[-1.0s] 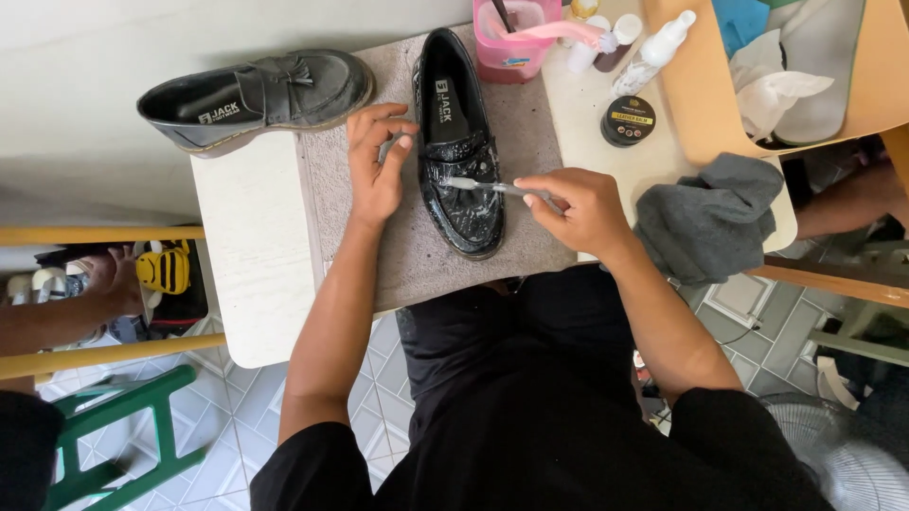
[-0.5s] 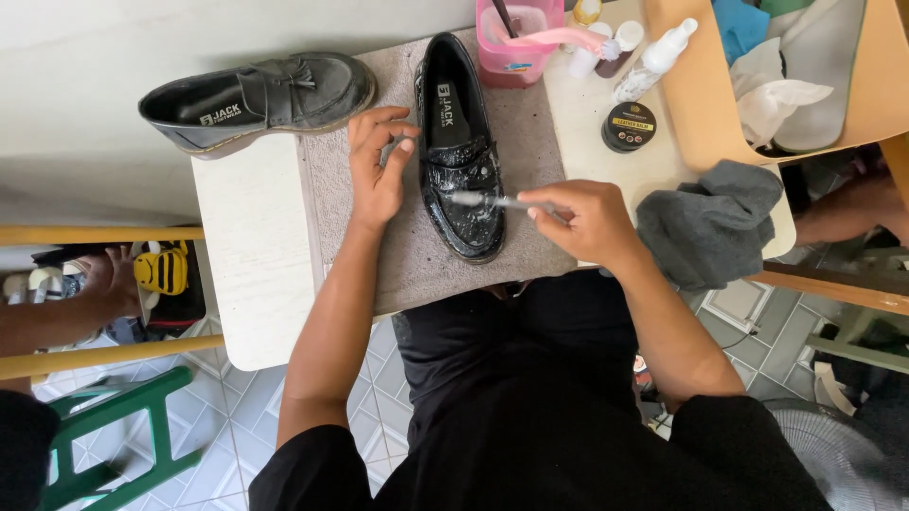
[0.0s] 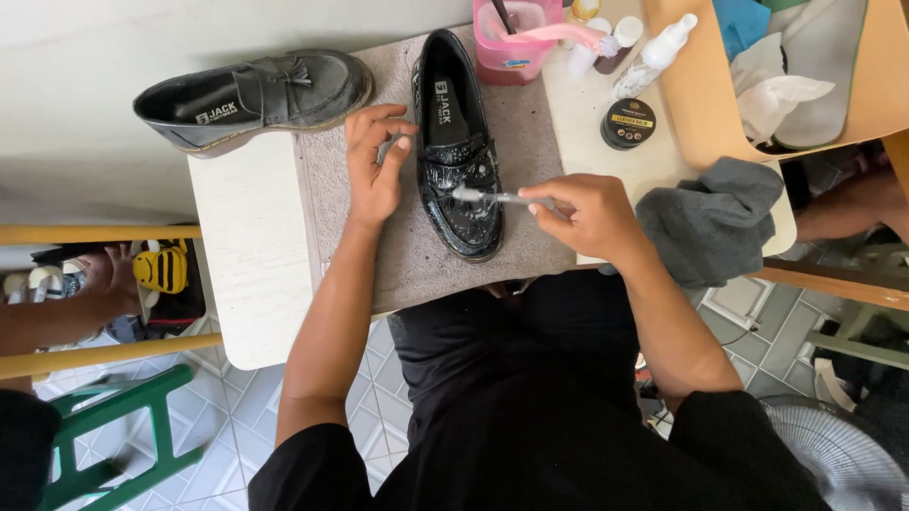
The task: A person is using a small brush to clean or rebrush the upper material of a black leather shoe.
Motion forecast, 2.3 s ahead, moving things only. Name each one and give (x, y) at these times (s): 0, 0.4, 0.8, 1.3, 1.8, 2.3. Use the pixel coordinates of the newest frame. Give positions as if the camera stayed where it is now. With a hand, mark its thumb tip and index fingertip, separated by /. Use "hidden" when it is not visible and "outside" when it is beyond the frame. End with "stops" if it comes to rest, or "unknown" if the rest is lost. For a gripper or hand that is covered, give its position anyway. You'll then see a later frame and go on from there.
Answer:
small gray toothbrush: (508, 197) (493, 196) (496, 221) (557, 194) (579, 191) (582, 190)
left hand: (405, 138)/(415, 132) (403, 137)/(415, 131) (405, 137)/(414, 130) (389, 126)/(400, 115) (469, 135)/(460, 136) (459, 121)/(455, 122)
right hand: (535, 209)/(519, 204) (522, 201)/(507, 190) (523, 213)/(507, 206) (574, 222)/(570, 198) (594, 217)/(593, 199) (593, 215)/(592, 197)

